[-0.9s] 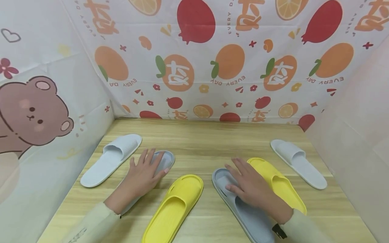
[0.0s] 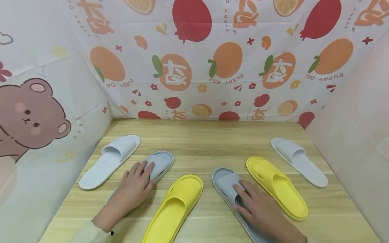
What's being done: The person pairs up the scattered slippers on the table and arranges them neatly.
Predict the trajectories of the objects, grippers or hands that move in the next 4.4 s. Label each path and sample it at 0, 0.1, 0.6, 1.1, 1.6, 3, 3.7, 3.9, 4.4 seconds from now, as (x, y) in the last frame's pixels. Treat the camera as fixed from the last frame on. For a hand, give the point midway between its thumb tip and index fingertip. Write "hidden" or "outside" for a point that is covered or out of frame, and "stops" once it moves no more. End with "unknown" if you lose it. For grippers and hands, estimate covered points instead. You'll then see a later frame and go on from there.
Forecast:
gray slipper: (143, 180) (143, 180) (144, 181) (148, 179) (155, 174) (172, 156) (179, 151) (181, 149) (185, 147)
gray slipper: (243, 204) (243, 204) (242, 202) (238, 198) (234, 192) (226, 176) (224, 168) (223, 166) (222, 162)
left hand: (142, 172) (142, 173) (141, 174) (144, 170) (151, 163) (170, 145) (175, 140) (177, 140) (181, 136)
right hand: (224, 196) (224, 197) (223, 194) (219, 187) (217, 180) (209, 163) (207, 155) (207, 154) (207, 149)

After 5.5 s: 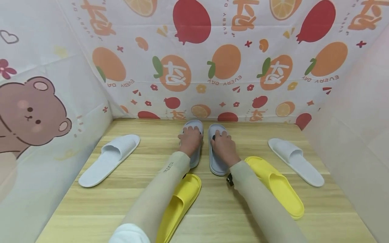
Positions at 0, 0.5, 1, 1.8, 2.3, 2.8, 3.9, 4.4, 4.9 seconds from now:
left hand: (188, 133) (192, 132) (194, 130) (193, 129) (194, 127) (195, 131) (188, 163) (181, 173) (180, 183)
right hand: (204, 137) (204, 133) (203, 130) (204, 129) (203, 128) (203, 132) (221, 154) (239, 163) (250, 171)

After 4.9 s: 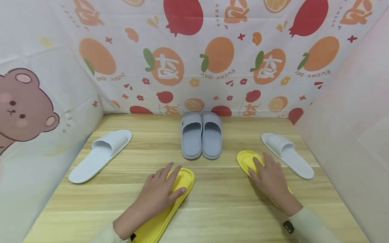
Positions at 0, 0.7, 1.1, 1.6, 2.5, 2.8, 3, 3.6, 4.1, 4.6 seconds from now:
yellow slipper: (163, 204) (163, 204) (164, 206) (164, 206) (158, 200) (152, 197) (150, 196) (146, 190) (145, 187) (142, 184)
yellow slipper: (265, 179) (265, 179) (264, 180) (259, 182) (240, 192) (233, 194) (228, 194) (211, 197) (200, 197) (191, 195)
left hand: (173, 179) (165, 197) (166, 196) (164, 195) (155, 184) (150, 181) (148, 180) (144, 173) (140, 170) (136, 167)
right hand: (243, 166) (251, 171) (251, 172) (245, 175) (226, 186) (218, 187) (212, 188) (194, 192) (181, 192) (171, 187)

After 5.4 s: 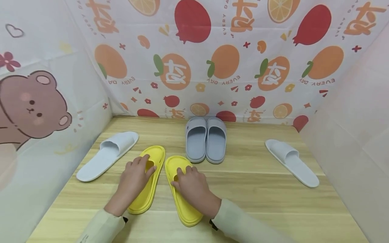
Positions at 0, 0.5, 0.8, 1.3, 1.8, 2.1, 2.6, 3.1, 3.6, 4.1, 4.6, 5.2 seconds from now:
yellow slipper: (146, 178) (146, 175) (145, 172) (145, 170) (145, 167) (145, 165) (146, 161) (148, 154) (150, 147) (152, 141) (152, 138) (153, 137)
yellow slipper: (184, 188) (178, 183) (175, 179) (173, 170) (172, 164) (172, 161) (172, 156) (171, 151) (171, 146) (171, 141) (172, 138) (172, 138)
left hand: (141, 163) (140, 160) (139, 157) (138, 155) (138, 153) (139, 151) (140, 147) (141, 140) (143, 133) (144, 129) (145, 126) (145, 125)
right hand: (165, 178) (161, 173) (159, 169) (157, 160) (157, 155) (157, 151) (157, 147) (157, 142) (157, 137) (157, 133) (158, 130) (158, 130)

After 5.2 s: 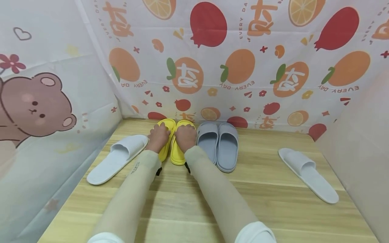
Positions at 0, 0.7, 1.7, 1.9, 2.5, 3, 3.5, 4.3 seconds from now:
left hand: (156, 129) (154, 126) (119, 136) (114, 134) (114, 137) (115, 143) (115, 146) (113, 155)
right hand: (169, 134) (169, 130) (208, 128) (220, 129) (259, 138) (283, 151) (289, 157) (290, 161)

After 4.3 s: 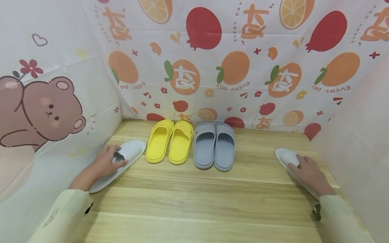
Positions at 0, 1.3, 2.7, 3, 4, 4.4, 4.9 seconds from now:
white slipper: (116, 165) (118, 192) (158, 191) (167, 190) (197, 193) (206, 194) (219, 197)
white slipper: (303, 175) (303, 180) (302, 184) stops
left hand: (112, 155) (115, 185) (158, 186) (167, 185) (197, 189) (207, 190) (220, 192)
right hand: (285, 160) (288, 167) (287, 171) stops

